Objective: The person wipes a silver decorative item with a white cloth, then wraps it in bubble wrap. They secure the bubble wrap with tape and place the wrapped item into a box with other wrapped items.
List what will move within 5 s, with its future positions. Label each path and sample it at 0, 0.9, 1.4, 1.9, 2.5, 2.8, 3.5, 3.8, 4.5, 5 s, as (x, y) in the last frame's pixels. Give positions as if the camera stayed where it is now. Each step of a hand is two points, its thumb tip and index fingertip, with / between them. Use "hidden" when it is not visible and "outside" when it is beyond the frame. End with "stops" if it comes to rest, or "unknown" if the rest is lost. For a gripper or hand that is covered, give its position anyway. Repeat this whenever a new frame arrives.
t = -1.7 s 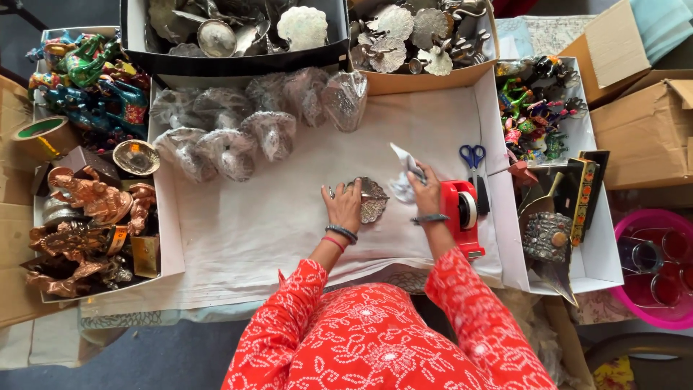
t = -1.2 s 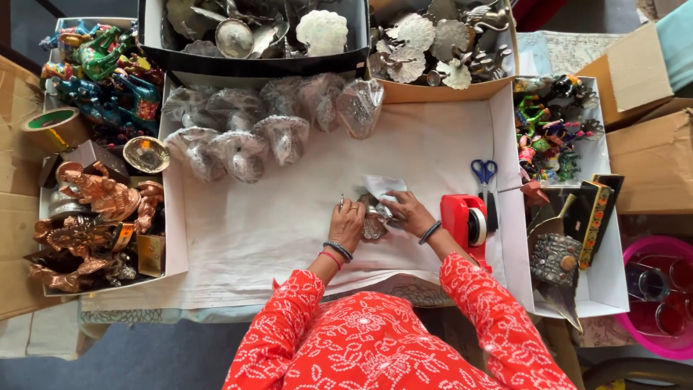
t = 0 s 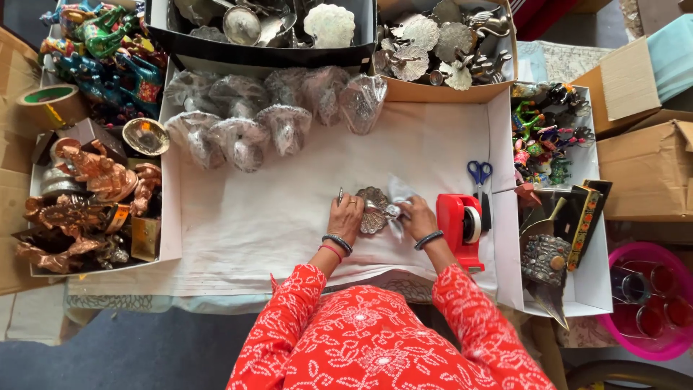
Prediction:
silver peacock ornament: (370, 210) (348, 203) (355, 208) (365, 210) (371, 203) (368, 198) (361, 182) (363, 180) (360, 177) (377, 187)
white cloth: (396, 207) (358, 204) (359, 208) (400, 180) (383, 209) (380, 186) (384, 180) (393, 172) (382, 174) (381, 159)
left hand: (357, 209)/(356, 199) (342, 209)/(336, 201) (339, 210)/(336, 203) (340, 206)/(335, 205) (346, 207)/(339, 210) (351, 204)/(359, 210) (353, 201)/(361, 204) (360, 197)/(367, 202) stops
right hand: (400, 213)/(394, 199) (363, 217)/(357, 205) (364, 212)/(361, 203) (402, 182)/(410, 179) (392, 212)/(389, 204) (388, 199)/(385, 186) (378, 204)/(374, 184) (387, 189)/(379, 174) (389, 191)/(389, 172) (358, 170)/(359, 170)

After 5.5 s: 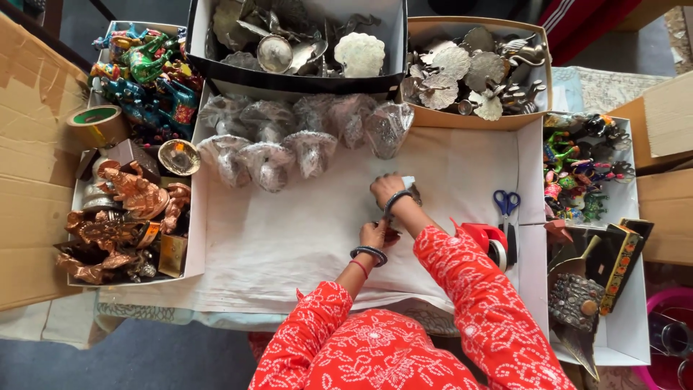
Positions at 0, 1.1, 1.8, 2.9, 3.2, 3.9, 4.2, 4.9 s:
silver peacock ornament: (403, 206) (393, 204) (396, 201) (396, 203) (392, 201) (383, 222) (389, 224) (393, 223)
white cloth: (406, 182) (421, 183) (413, 203) (412, 207) (405, 214) (420, 228) (430, 238) (419, 242)
left hand: (385, 214)/(391, 228) (384, 214)/(388, 230) (390, 213)/(390, 230) (384, 212)/(383, 231) (383, 227)/(374, 240) (369, 221)/(368, 226) (377, 225)/(373, 228) (387, 230)/(370, 208)
right hand: (383, 191)/(382, 189) (415, 203)/(411, 193) (407, 226)/(398, 209) (396, 208)/(413, 201) (389, 217)/(399, 208) (411, 243)/(417, 228) (415, 249)/(422, 237) (398, 257)/(399, 254)

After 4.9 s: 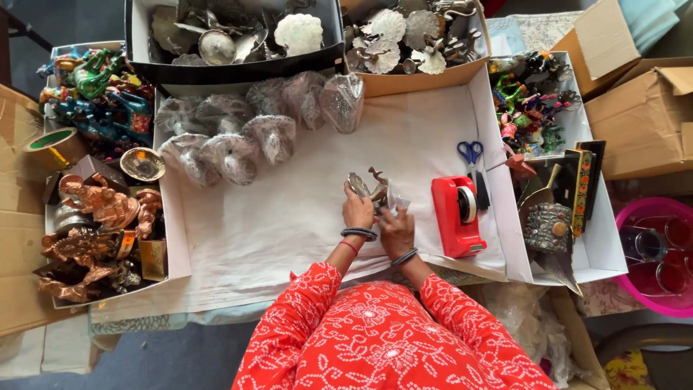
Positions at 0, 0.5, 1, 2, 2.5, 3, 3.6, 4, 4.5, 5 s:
silver peacock ornament: (368, 190) (379, 202) (378, 207) (365, 191) (363, 186) (359, 183) (363, 182) (369, 190) (368, 191) (367, 196)
white cloth: (395, 202) (425, 195) (393, 185) (404, 203) (403, 202) (389, 189) (388, 185) (386, 201) (410, 210) (396, 166)
left hand: (363, 197)/(344, 180) (370, 201)/(368, 195) (362, 207)/(370, 196) (355, 196)/(353, 193) (356, 192)/(353, 189) (353, 190)/(349, 191) (358, 192)/(355, 189) (360, 192)/(355, 189) (358, 186)/(353, 183) (353, 188)/(356, 183)
right hand: (378, 219)/(378, 217) (414, 210)/(411, 199) (385, 212)/(381, 206) (397, 220)/(391, 204) (394, 210)/(396, 194) (379, 212)/(376, 195) (375, 190)/(382, 178) (373, 206)/(377, 196) (395, 210)/(405, 200) (390, 184)/(389, 173)

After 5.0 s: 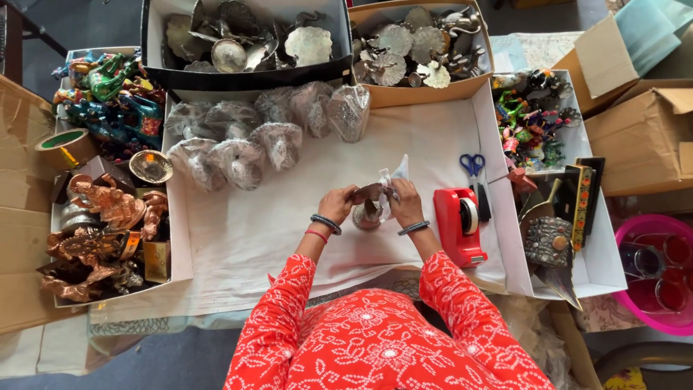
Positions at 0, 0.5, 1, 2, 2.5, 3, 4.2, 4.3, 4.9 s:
silver peacock ornament: (368, 205) (366, 205) (356, 202) (361, 202) (366, 201) (352, 218) (357, 211) (348, 205) (336, 196)
white cloth: (396, 175) (394, 216) (376, 171) (363, 162) (401, 202) (355, 166) (383, 237) (374, 196) (386, 225)
left hand: (354, 197)/(357, 191) (346, 200)/(332, 189) (375, 218)/(369, 215) (379, 220)/(373, 209) (365, 212)/(357, 199) (347, 204)/(356, 210) (343, 192)/(354, 204) (335, 188)/(348, 193) (317, 186)/(331, 188)
right hand: (390, 193)/(389, 182) (395, 212)/(396, 205) (365, 185)/(363, 171) (368, 182)/(357, 177) (407, 196)/(409, 185) (352, 183)/(345, 171) (370, 216)/(357, 216) (370, 216)/(359, 210) (383, 234)/(375, 228)

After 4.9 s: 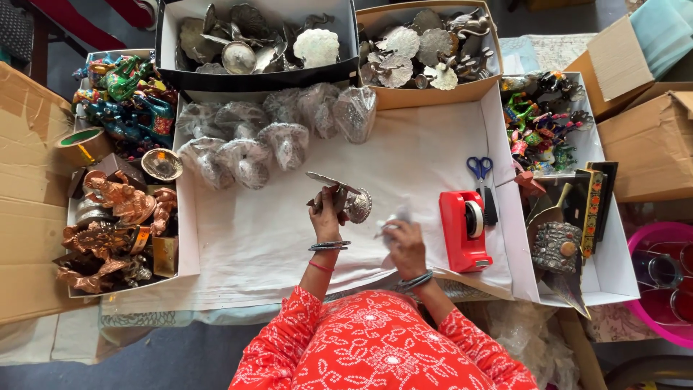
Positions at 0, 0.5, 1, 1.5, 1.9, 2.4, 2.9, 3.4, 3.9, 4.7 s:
silver peacock ornament: (343, 197) (372, 194) (365, 207) (345, 201) (354, 198) (364, 170) (363, 176) (355, 169) stops
white cloth: (394, 227) (389, 224) (392, 233) (384, 200) (389, 218) (412, 249) (416, 213) (411, 218) (418, 221) (418, 221)
crumpled plastic wrap bunch: (524, 339) (524, 339) (524, 339) (524, 339) (524, 339) (524, 339) (524, 339) (524, 339) (524, 339) (554, 375)
left hand: (324, 187)/(338, 189) (379, 216)/(374, 204) (346, 194)/(340, 180) (334, 194)/(342, 198) (338, 190)/(341, 192) (356, 163)/(364, 151) (357, 169)/(362, 159) (358, 238)/(358, 236) (372, 243)/(370, 254) (371, 245)/(369, 257)
right hand: (390, 236)/(382, 230) (389, 215)/(387, 209) (385, 218)/(379, 212) (373, 206)/(380, 185) (382, 238)/(373, 220) (407, 257)/(405, 242) (415, 222)/(415, 205) (424, 250)/(425, 233) (524, 333)/(547, 339) (534, 374)/(534, 373)

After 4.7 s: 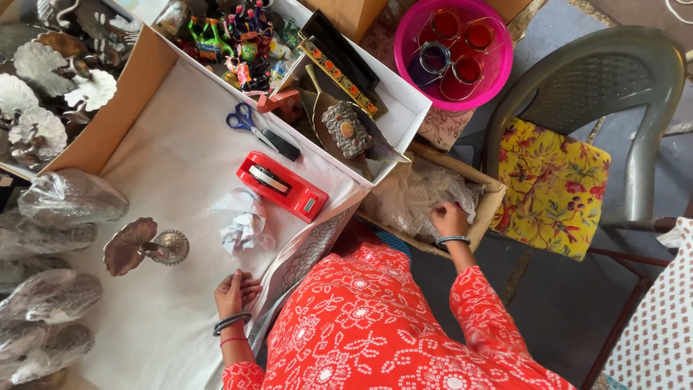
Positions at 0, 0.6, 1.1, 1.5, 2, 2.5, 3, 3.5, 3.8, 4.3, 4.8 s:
bubble wrap sheet: (392, 198) (392, 198) (395, 199) (398, 211) (330, 207) (186, 276) (175, 282) (178, 284) (191, 280) (161, 275) (135, 309)
crumpled plastic wrap bunch: (439, 195) (450, 183) (446, 188) (442, 186) (430, 191) (395, 192) (395, 192) (395, 192) hidden hidden hidden
left hand: (237, 270)/(249, 275) (275, 255)/(280, 264) (389, 231)/(409, 202) (382, 233)/(380, 229) (318, 248)/(306, 249) (181, 306)/(182, 286) (153, 358)/(150, 350) (138, 361)/(125, 363) (151, 313)/(84, 320) (123, 332)/(131, 323) (61, 386)/(72, 372)
right hand: (429, 207)/(431, 202) (479, 185)/(478, 182) (409, 233)/(408, 228) (435, 214)/(424, 191) (431, 213)/(428, 203) (267, 233)/(258, 226) (203, 225)/(203, 219) (187, 228)/(188, 229) (178, 249)/(180, 251) (174, 207)/(184, 210) (201, 259)/(196, 246)

